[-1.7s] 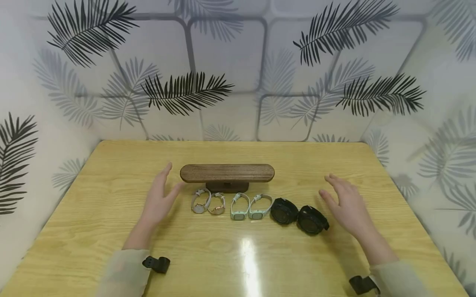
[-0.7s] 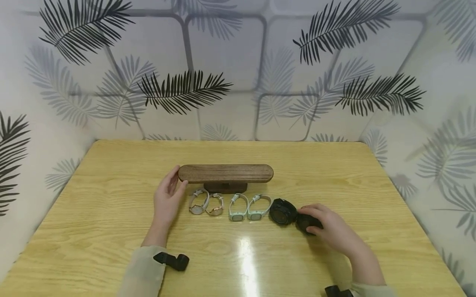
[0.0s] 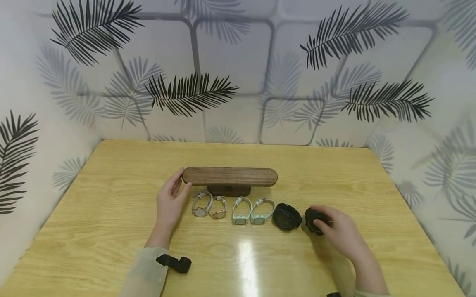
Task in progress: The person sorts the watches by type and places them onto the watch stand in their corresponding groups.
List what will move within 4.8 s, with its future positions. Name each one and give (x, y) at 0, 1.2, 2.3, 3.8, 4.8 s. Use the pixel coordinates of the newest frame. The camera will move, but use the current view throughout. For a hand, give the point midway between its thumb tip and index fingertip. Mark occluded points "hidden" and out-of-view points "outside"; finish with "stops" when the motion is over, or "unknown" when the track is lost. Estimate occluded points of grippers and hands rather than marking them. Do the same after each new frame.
black digital sports watch: (316, 221) (278, 178) (264, 177) (245, 175) (245, 175)
right hand: (307, 208) (280, 166) (266, 174) (263, 180) (277, 208)

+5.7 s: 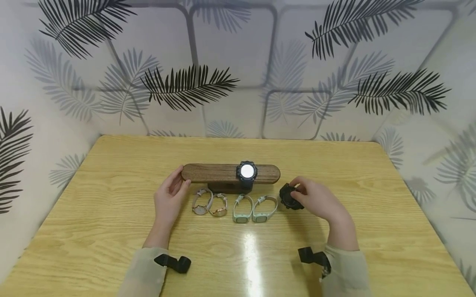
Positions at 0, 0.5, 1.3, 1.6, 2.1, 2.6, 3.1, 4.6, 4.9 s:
black digital sports watch: (290, 196) (291, 177) (273, 174) (271, 173) (267, 173) (263, 173) stops
right hand: (287, 186) (291, 166) (278, 166) (273, 169) (267, 171) (264, 171) (268, 171) (272, 172) (272, 172)

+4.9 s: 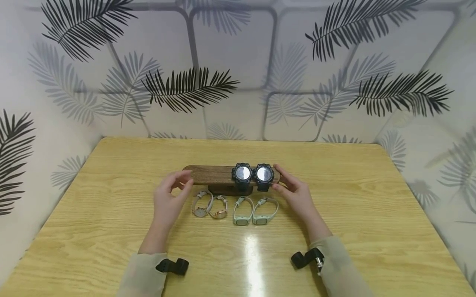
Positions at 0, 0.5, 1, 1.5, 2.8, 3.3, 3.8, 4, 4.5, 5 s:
white strap round watch: (202, 206) (206, 205) (205, 204) (203, 201) (179, 179) (183, 176) (188, 175) (188, 175) (188, 175) (194, 174)
left hand: (198, 175) (210, 201) (210, 206) (206, 197) (183, 174) (188, 174) (191, 175) (192, 174) (193, 173) (199, 173)

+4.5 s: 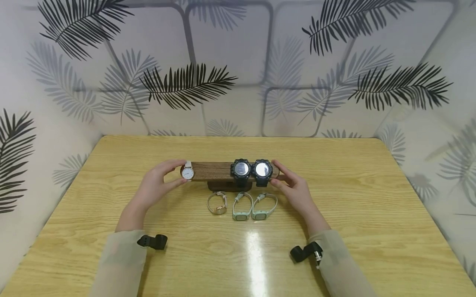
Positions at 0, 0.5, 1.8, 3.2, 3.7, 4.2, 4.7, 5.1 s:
white strap round watch: (187, 172) (193, 171) (224, 172) stops
white strap rose gold watch: (217, 205) (217, 205) (217, 205) (217, 205) (220, 204) (223, 204) (218, 194) (201, 183)
left hand: (192, 169) (198, 170) (226, 171) (221, 197) (222, 207) (226, 206) (220, 198) (203, 183)

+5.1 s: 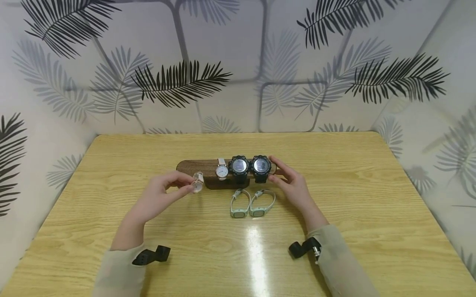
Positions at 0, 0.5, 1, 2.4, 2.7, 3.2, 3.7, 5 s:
white strap rose gold watch: (197, 183) (180, 170) (182, 169) (182, 170) (189, 170) (204, 170) (209, 170) (210, 169)
left hand: (200, 183) (185, 169) (185, 167) (190, 169) (195, 170) (209, 169) (214, 169) (215, 168)

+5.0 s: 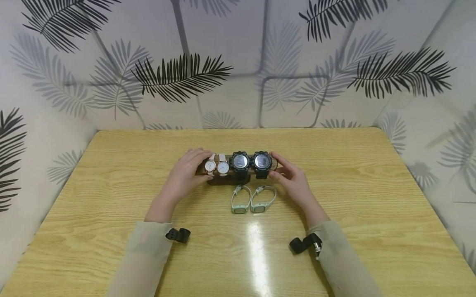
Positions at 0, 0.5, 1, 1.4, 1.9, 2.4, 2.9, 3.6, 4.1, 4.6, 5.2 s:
mint green digital watch: (240, 200) (240, 200) (240, 200) (241, 202) (243, 200) (241, 201) (230, 187) (170, 151) (173, 159) (175, 162) (177, 162)
left hand: (215, 164) (222, 176) (238, 201) (241, 205) (245, 204) (243, 203) (231, 187) (177, 150) (176, 155) (180, 157) (184, 161)

